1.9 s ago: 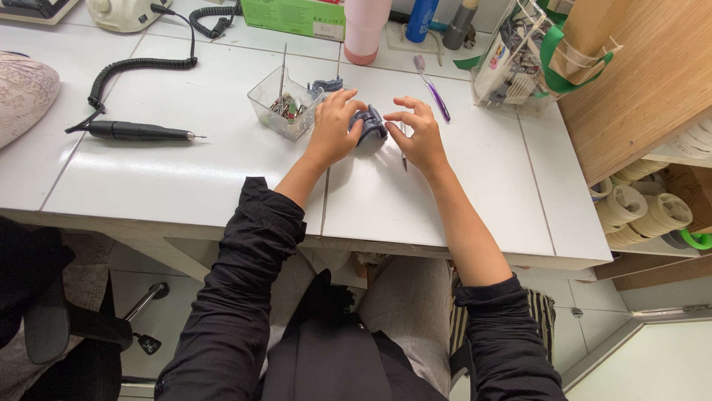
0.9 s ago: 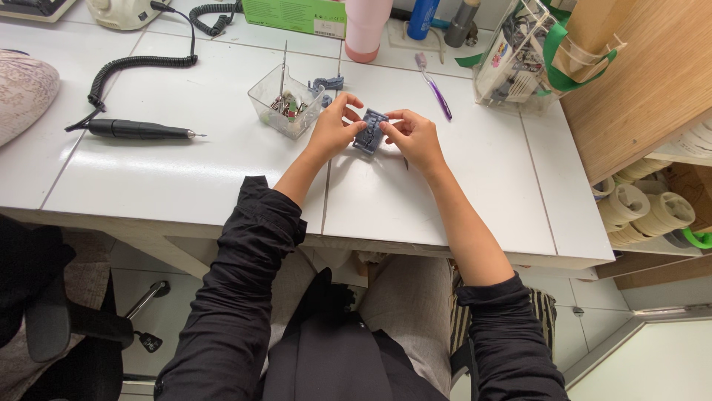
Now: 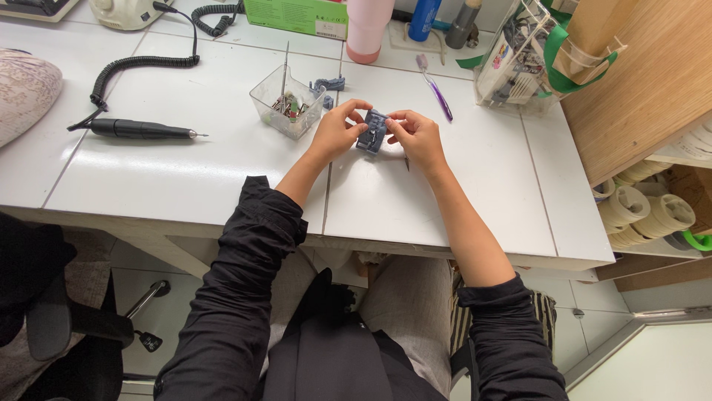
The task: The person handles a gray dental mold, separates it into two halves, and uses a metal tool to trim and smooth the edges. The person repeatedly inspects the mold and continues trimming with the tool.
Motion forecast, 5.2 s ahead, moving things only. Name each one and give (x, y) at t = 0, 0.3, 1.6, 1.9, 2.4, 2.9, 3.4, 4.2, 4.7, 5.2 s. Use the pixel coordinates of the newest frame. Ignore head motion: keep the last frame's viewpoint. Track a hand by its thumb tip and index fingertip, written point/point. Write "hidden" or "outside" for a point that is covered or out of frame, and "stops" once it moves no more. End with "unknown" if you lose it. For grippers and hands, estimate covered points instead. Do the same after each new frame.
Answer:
gray dental mold half: (377, 133) (377, 133) (380, 133) (381, 133) (380, 133) (381, 133) (382, 134) (380, 133) (380, 134) (387, 113)
left hand: (366, 128)/(370, 107) (367, 128)/(372, 108) (369, 125)/(371, 108) (369, 125)/(371, 108) (370, 126)/(372, 108) (370, 126)/(372, 108) (366, 121)/(367, 103) (369, 126)/(370, 108) (370, 127)/(375, 109) (373, 127)/(387, 117)
right hand: (388, 121)/(385, 118) (389, 121)/(386, 119) (384, 127)/(387, 114) (384, 126)/(387, 115) (385, 127)/(387, 116) (386, 127)/(388, 116) (386, 125)/(388, 114) (385, 126)/(387, 114) (386, 128)/(388, 119) (402, 109)/(408, 101)

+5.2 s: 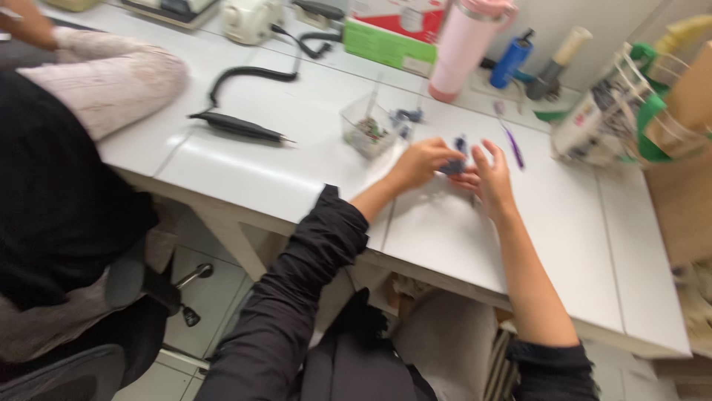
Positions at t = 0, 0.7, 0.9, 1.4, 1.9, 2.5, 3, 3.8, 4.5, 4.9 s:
gray dental mold half: (452, 166) (456, 168) (457, 169) (461, 171) (469, 183) (471, 185) (466, 187) (466, 190) (460, 177) (457, 177)
gray dental mold half: (461, 150) (481, 146) (477, 150) (471, 165) (473, 175) (471, 173) (468, 176) (472, 180) (468, 166) (465, 169)
left hand: (445, 162)/(460, 155) (459, 171)/(480, 159) (465, 171)/(485, 157) (469, 186)/(472, 147) (475, 203)/(479, 157) (470, 202)/(474, 164) (462, 198)/(468, 165) (459, 199)/(468, 167) (465, 184)/(463, 152) (463, 183)/(461, 152)
right hand: (477, 149)/(481, 143) (476, 151)/(468, 153) (474, 152)/(464, 152) (481, 171)/(480, 157) (491, 169)/(482, 162) (504, 160)/(479, 165) (511, 162)/(486, 160) (494, 156)/(478, 162) (480, 159)/(480, 155) (474, 156)/(476, 151)

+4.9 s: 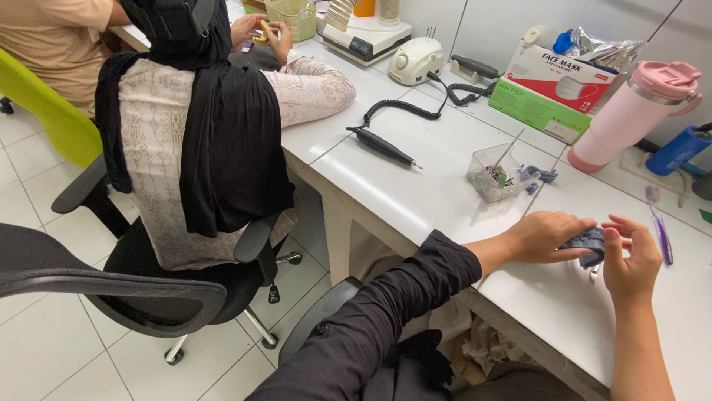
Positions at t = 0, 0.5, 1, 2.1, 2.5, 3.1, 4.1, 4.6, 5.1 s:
gray dental mold half: (581, 245) (579, 232) (581, 223) (580, 228) (576, 228) stops
gray dental mold half: (594, 239) (594, 227) (595, 217) (594, 237) (589, 235) (579, 236) stops
left hand: (586, 253)/(594, 222) (585, 240)/(590, 210) (584, 228)/(587, 199) (568, 235)/(588, 211) (564, 222)/(588, 211) stops
right hand: (608, 229)/(612, 226) (594, 230)/(609, 219) (583, 234)/(607, 219) (572, 240)/(605, 239) (569, 244)/(599, 242) (574, 245)/(587, 240) stops

